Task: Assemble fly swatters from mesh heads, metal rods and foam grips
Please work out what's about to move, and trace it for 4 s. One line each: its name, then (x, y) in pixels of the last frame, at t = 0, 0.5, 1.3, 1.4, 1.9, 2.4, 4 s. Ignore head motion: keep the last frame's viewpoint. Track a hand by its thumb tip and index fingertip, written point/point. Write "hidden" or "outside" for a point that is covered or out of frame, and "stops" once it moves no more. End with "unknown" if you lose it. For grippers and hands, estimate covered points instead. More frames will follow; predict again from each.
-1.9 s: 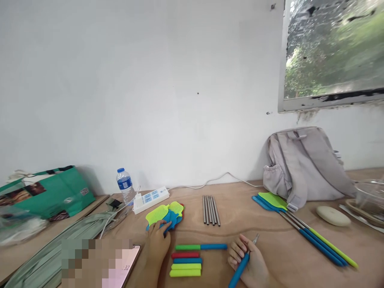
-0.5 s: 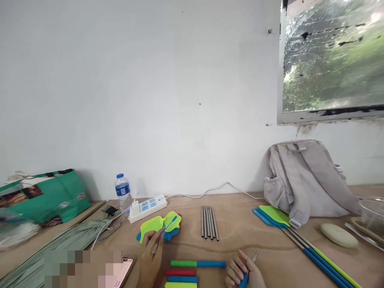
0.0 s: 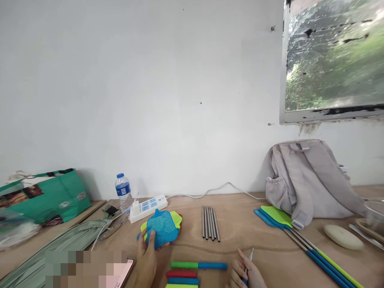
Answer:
blue mesh swatter head: (161, 227) (168, 231) (197, 236) (197, 236) (199, 238) (200, 244) outside
metal rod with blue grip: (247, 274) (254, 254) (247, 239) (249, 239) (249, 239) (251, 247) (250, 266)
left hand: (152, 231)/(150, 227) (167, 239)/(162, 235) (193, 226)/(193, 223) (194, 226)/(192, 224) (195, 228)/(192, 226) (208, 240)/(201, 230) (236, 278)/outside
right hand: (238, 250)/(245, 279) (241, 236)/(246, 250) (244, 242)/(238, 238) (245, 241)/(240, 240) (246, 241)/(239, 238) (245, 246)/(241, 245) (258, 258)/(258, 263)

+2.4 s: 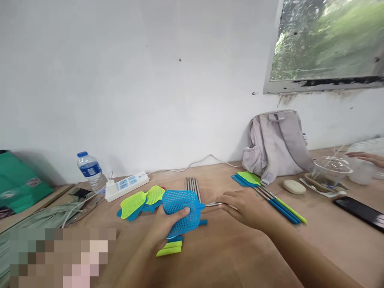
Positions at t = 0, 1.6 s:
blue mesh swatter head: (182, 211) (193, 252)
metal rod with blue grip: (228, 206) (226, 220)
left hand: (189, 207)/(182, 199) (215, 231)/(213, 244)
right hand: (223, 206)/(220, 206) (233, 213)/(233, 216)

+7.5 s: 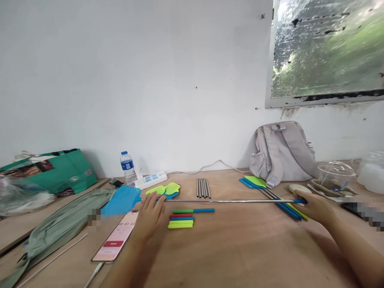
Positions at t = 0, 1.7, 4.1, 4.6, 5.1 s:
blue mesh swatter head: (122, 201) (132, 207) (168, 209) (174, 210) (184, 212)
metal rod with blue grip: (231, 201) (242, 205) (243, 207) (241, 208) (239, 210)
left hand: (165, 205)/(167, 199) (129, 209)/(126, 191) (171, 207)/(162, 190) (178, 207)/(167, 189) (188, 209)/(175, 192)
right hand: (290, 202)/(298, 202) (312, 195)/(316, 192) unknown

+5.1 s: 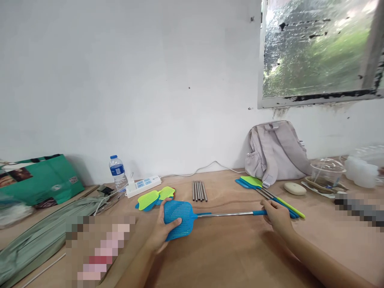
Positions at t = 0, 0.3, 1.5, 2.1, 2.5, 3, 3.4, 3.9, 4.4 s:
blue mesh swatter head: (179, 219) (179, 220) (173, 235) (172, 232) (169, 233) (156, 186) (159, 175) (168, 164) (171, 168)
metal rod with blue grip: (236, 214) (236, 214) (233, 219) (232, 220) (230, 221) (213, 215) (216, 221) (215, 216) (217, 221)
left hand: (183, 216)/(169, 197) (182, 217)/(168, 197) (178, 225)/(178, 216) (178, 223)/(176, 217) (174, 224)/(175, 214) (163, 203)/(171, 196) (170, 174)/(171, 188) (184, 173)/(184, 177) (206, 186)/(189, 192)
right hand: (260, 201)/(265, 208) (261, 202)/(271, 211) (253, 219)/(248, 217) (251, 221)/(248, 220) (247, 223)/(246, 223) (231, 226)/(229, 229) (227, 232)/(225, 238) (228, 229)/(227, 240) (227, 232)/(230, 245)

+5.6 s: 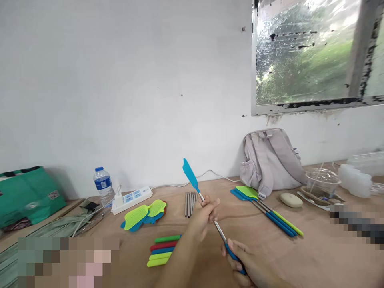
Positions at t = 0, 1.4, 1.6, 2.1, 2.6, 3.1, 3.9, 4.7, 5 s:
blue mesh swatter head: (190, 174) (184, 259) (179, 248) (245, 188) (246, 194) stops
metal rod with blue grip: (222, 234) (220, 244) (223, 237) (274, 211) (272, 214) (276, 216) stops
metal rod: (199, 204) (199, 204) (199, 204) (199, 204) (199, 204) (199, 204) (205, 203) (230, 215) (233, 224)
blue foam grip: (194, 235) (194, 235) (194, 235) (194, 235) (194, 235) (194, 235) (195, 236) (204, 235) (205, 236)
left hand: (222, 202)/(207, 206) (186, 246)/(179, 241) (184, 234)/(180, 231) (154, 231)/(154, 236) (154, 234)/(152, 241) (160, 234)/(159, 242) (198, 244)/(199, 228) (203, 237)/(208, 232) (206, 238)/(209, 231)
right hand: (229, 239)/(225, 256) (226, 250)/(225, 255) (234, 256)/(225, 250) (280, 214)/(276, 211) (278, 215)/(272, 214) (236, 224)/(229, 223) (205, 211)/(205, 210) (224, 219)/(225, 220) (229, 212)/(224, 227)

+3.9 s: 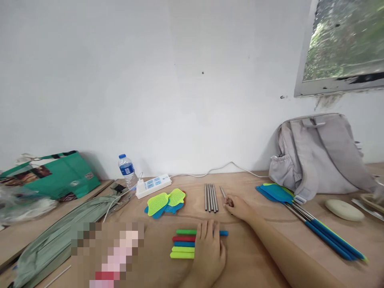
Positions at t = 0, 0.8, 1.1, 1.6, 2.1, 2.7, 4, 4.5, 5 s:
metal rod: (226, 198) (260, 220) (266, 232) (270, 252) (261, 259) (247, 242) (253, 241) (271, 239) (266, 241)
blue foam grip: (216, 233) (227, 234) (229, 237) (249, 260) (245, 268) (232, 242) (230, 244) (271, 269) (280, 258)
blue mesh swatter head: (174, 207) (174, 207) (174, 207) (174, 207) (174, 207) (175, 206) (200, 230) (190, 226) (195, 230)
left hand: (220, 241)/(221, 225) (225, 235)/(231, 231) (229, 239)/(233, 232) (252, 267)/(251, 257) (251, 280)/(242, 268) (169, 214)/(179, 210) (194, 225)/(191, 232) (186, 232)/(181, 227) (188, 222)/(189, 228)
right hand: (226, 206)/(226, 205) (253, 224)/(253, 224) (260, 217)/(253, 233) (255, 241)/(253, 251) (245, 249)/(243, 261) (239, 232)/(239, 238) (237, 234)/(243, 234) (261, 230)/(261, 223) (262, 232)/(256, 232)

